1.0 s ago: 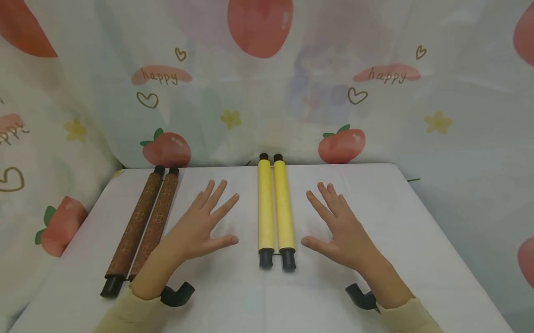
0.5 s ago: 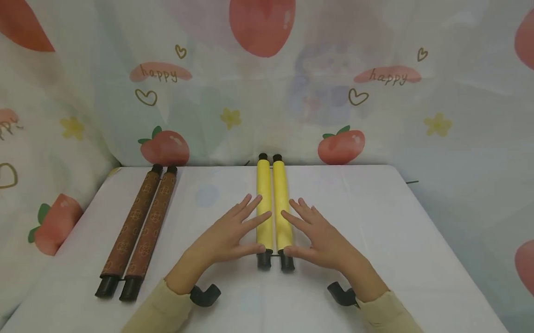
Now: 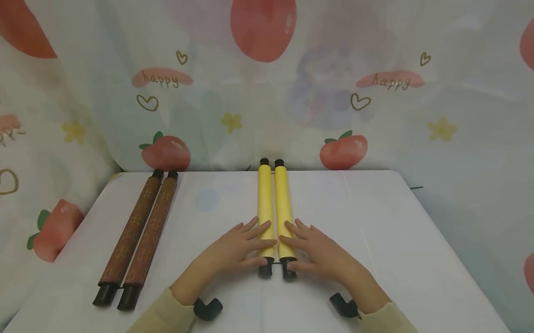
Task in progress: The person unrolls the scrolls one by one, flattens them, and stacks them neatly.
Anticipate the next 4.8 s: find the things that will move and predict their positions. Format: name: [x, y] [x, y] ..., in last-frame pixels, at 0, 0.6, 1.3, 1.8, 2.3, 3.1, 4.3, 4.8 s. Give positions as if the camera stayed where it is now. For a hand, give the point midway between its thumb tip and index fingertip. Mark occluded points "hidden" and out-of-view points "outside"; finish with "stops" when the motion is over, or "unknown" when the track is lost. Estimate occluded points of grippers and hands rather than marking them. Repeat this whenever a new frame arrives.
left hand: [280, 251] [277, 247] [273, 245] [271, 247] [270, 247] [267, 249] [263, 248] [259, 246]
right hand: [293, 251] [299, 249] [296, 249] [300, 247] [303, 246] [306, 248] [309, 245] [313, 243]

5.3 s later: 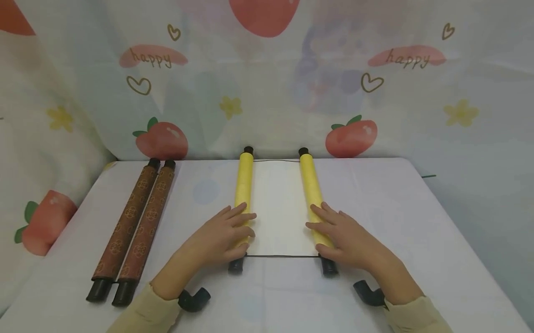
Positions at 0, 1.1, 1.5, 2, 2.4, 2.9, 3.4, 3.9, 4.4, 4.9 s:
left hand: [258, 240] [248, 237] [248, 236] [246, 235] [243, 233] [238, 229] [234, 230] [232, 232] [231, 234] [225, 234]
right hand: [322, 235] [329, 233] [331, 235] [334, 233] [339, 231] [340, 232] [341, 232] [341, 233] [347, 231] [350, 229]

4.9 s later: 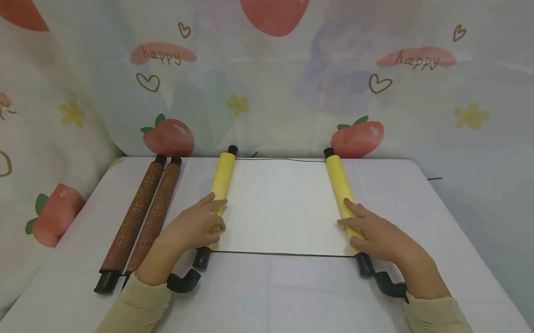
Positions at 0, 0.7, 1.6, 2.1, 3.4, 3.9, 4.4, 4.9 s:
left hand: [230, 231] [226, 228] [220, 226] [213, 221] [202, 223] [201, 223] [202, 227] [201, 228]
right hand: [355, 230] [355, 231] [358, 233] [363, 232] [379, 229] [377, 234] [386, 232] [387, 236]

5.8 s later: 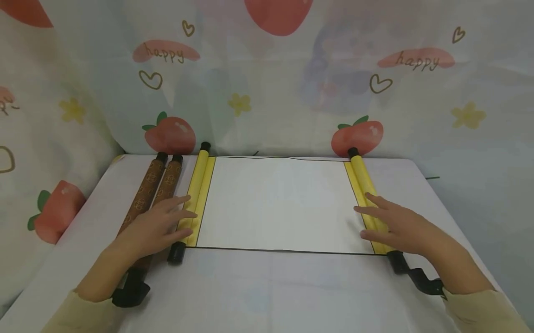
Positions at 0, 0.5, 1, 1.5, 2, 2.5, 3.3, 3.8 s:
brown patterned scroll with black ends: [149, 211] [149, 211] [149, 211] [149, 211] [149, 211] [148, 212] [146, 210] [156, 197]
left hand: [203, 225] [191, 211] [153, 206] [130, 198] [141, 207] [145, 215] [149, 214] [161, 204]
right hand: [365, 224] [296, 205] [229, 199] [189, 199] [169, 205] [163, 209] [150, 216] [161, 206]

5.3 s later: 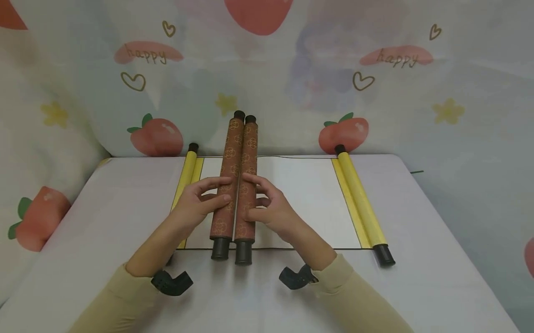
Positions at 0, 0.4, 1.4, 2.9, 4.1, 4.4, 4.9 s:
brown patterned scroll with black ends: [239, 182] [253, 180] [260, 188] [263, 195] stops
left hand: [242, 188] [255, 187] [258, 194] [259, 201] stops
right hand: [254, 195] [268, 195] [277, 190] [283, 191] [284, 192] [283, 195] [286, 191]

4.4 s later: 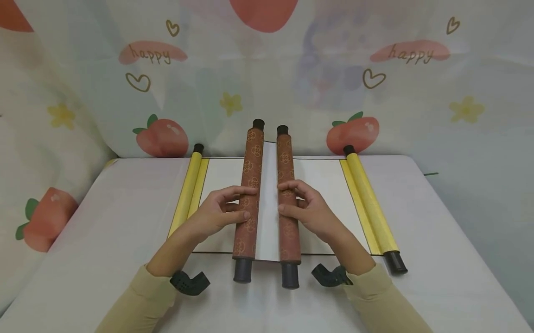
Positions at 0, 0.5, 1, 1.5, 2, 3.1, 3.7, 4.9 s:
left hand: [264, 203] [264, 202] [261, 201] [260, 201] [259, 199] [257, 198] [254, 198] [252, 196]
right hand: [289, 197] [292, 194] [298, 193] [297, 193] [300, 190] [304, 190] [304, 191] [309, 186]

